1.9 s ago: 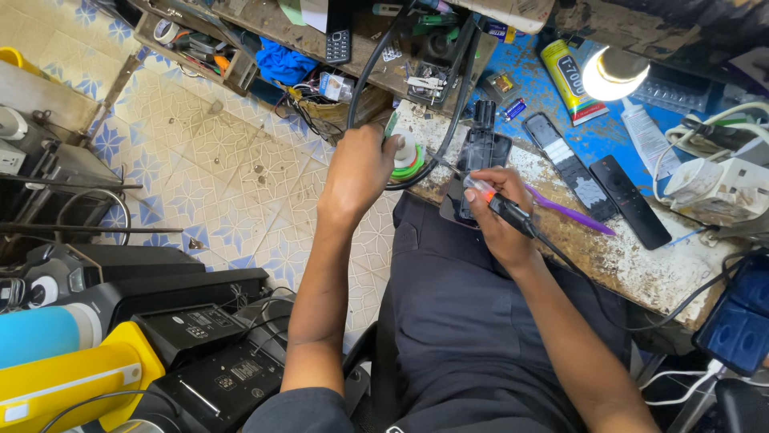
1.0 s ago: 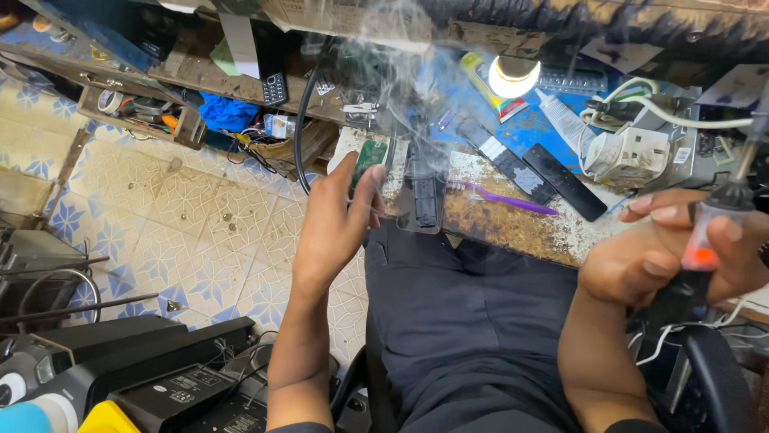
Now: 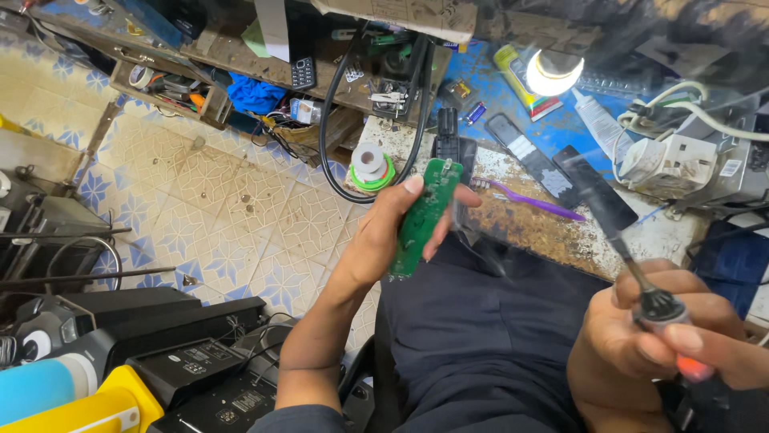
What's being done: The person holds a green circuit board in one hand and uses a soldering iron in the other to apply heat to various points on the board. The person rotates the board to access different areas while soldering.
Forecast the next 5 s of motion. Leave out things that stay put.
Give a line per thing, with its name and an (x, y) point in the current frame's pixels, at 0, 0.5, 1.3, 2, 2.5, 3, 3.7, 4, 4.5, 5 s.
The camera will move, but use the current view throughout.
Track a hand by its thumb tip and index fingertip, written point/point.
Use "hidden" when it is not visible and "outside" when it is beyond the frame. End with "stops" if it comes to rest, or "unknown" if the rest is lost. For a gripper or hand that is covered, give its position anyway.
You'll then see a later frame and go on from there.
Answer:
green circuit board: (425, 216) (435, 234) stops
soldering iron: (663, 315) (586, 297) (581, 293) (580, 295) (581, 294) (581, 295) stops
left hand: (417, 176)/(479, 199) (432, 191)/(487, 231) (433, 194)/(488, 236) stops
right hand: (657, 355)/(673, 321) (597, 320)/(621, 304) (591, 318)/(612, 302) (589, 319)/(611, 304) (592, 317)/(613, 302) stops

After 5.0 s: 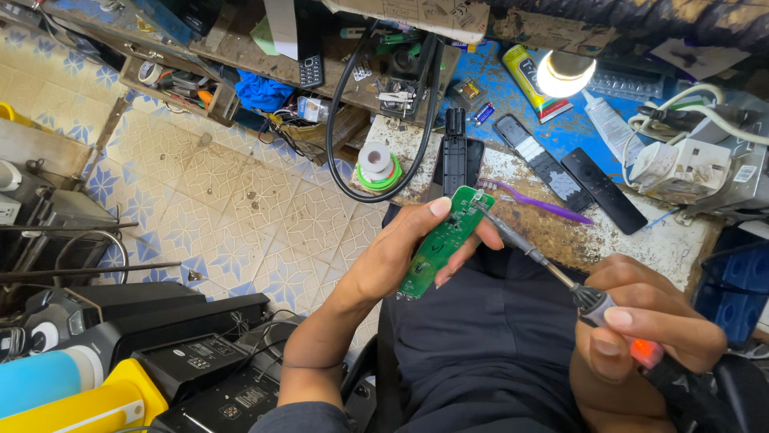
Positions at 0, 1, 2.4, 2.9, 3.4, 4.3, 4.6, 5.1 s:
green circuit board: (446, 242) (447, 241) (331, 189) (332, 189) (336, 190) (341, 192) stops
soldering iron: (595, 307) (601, 305) (485, 201) (454, 199) stops
left hand: (447, 200)/(499, 244) (448, 202)/(496, 242) (291, 163)/(364, 145) (293, 161)/(368, 141) (300, 162)/(370, 150) (306, 163)/(374, 145) stops
right hand: (605, 328)/(626, 315) (620, 328)/(631, 318) (477, 201)/(479, 189) (441, 199)/(441, 187) (438, 201)/(438, 187) stops

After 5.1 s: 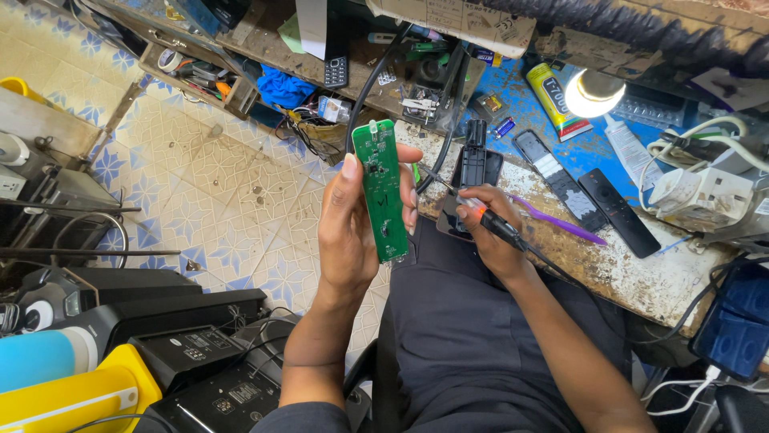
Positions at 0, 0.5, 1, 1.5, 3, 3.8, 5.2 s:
green circuit board: (382, 191) (416, 193) (512, 210) (517, 204) (512, 201) (514, 201) (519, 208)
soldering iron: (473, 206) (599, 250) (668, 351) (616, 346) (607, 332) (610, 329) (597, 355)
left hand: (352, 161)/(418, 149) (395, 166)/(438, 147) (502, 241)/(499, 190) (511, 239)/(490, 196) (507, 246)/(482, 207) (509, 245)/(484, 206) (518, 241)/(496, 200)
right hand: (462, 204)/(460, 190) (596, 262)/(616, 241) (669, 395)/(718, 360) (634, 391)/(655, 352) (627, 374)/(647, 339) (631, 363)/(653, 322) (599, 390)/(604, 385)

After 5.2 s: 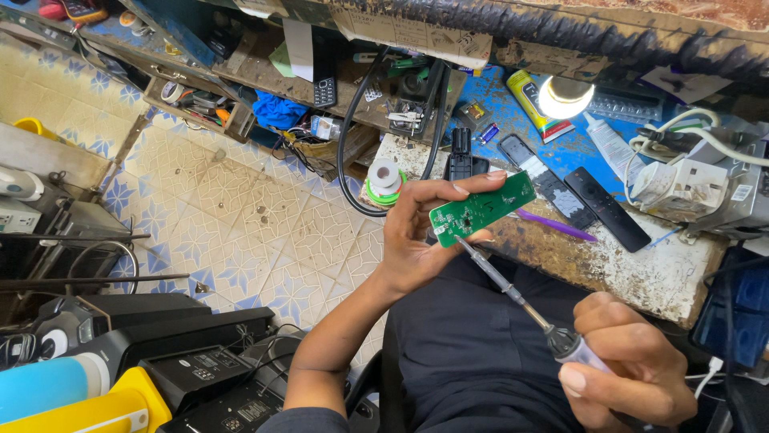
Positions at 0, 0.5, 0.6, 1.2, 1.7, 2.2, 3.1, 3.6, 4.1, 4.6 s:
left hand: (484, 240)/(460, 202) (486, 239)/(465, 203) (489, 239)/(465, 203) (490, 241)/(471, 202) (489, 242)/(470, 202) (490, 242)/(469, 203) (488, 240)/(472, 203) stops
right hand: (571, 379)/(574, 373) (562, 375)/(564, 374) (561, 375)/(563, 373) (562, 372)/(557, 372) (562, 371)/(561, 374) (572, 374)/(563, 373) (574, 374)/(561, 370) (585, 378)/(570, 373) stops

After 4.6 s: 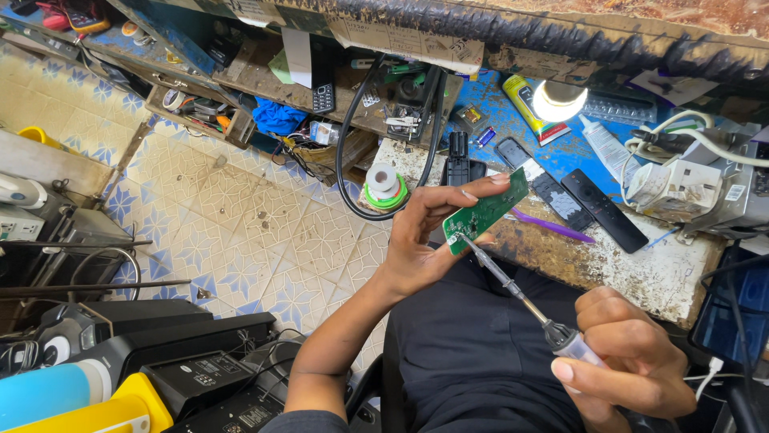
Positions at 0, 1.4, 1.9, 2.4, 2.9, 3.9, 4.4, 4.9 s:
green circuit board: (485, 210) (485, 210) (486, 211) (486, 211) (487, 210) (485, 219) (470, 284) (478, 302)
soldering iron: (564, 339) (562, 345) (564, 343) (562, 340) (562, 339) (603, 355) (670, 372) (663, 346)
left hand: (485, 241)/(471, 206) (484, 244)/(470, 206) (485, 243)/(471, 207) (487, 242)/(471, 207) (486, 240)/(472, 206) (479, 243)/(466, 199) (451, 259)/(500, 236) (460, 279)/(518, 259)
right hand: (579, 379)/(565, 369) (572, 377)/(565, 374) (579, 381)/(567, 370) (576, 378)/(565, 368) (576, 375)/(563, 369) (613, 378)/(618, 386) (702, 415)/(684, 373) (700, 397)/(675, 343)

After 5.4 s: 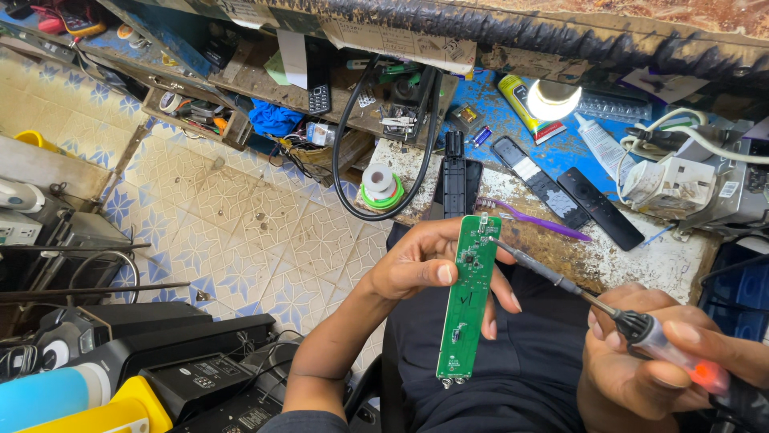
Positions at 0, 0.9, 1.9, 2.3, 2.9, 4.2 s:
left hand: (454, 276)/(509, 260) (456, 282)/(510, 264) (469, 290)/(512, 257) (472, 290)/(512, 257) (454, 280)/(510, 262) (456, 281)/(512, 263)
right hand: (672, 379)/(643, 333) (667, 372)/(663, 339) (690, 381)/(635, 348) (685, 382)/(680, 339) (685, 382)/(638, 335) (671, 364)/(649, 329)

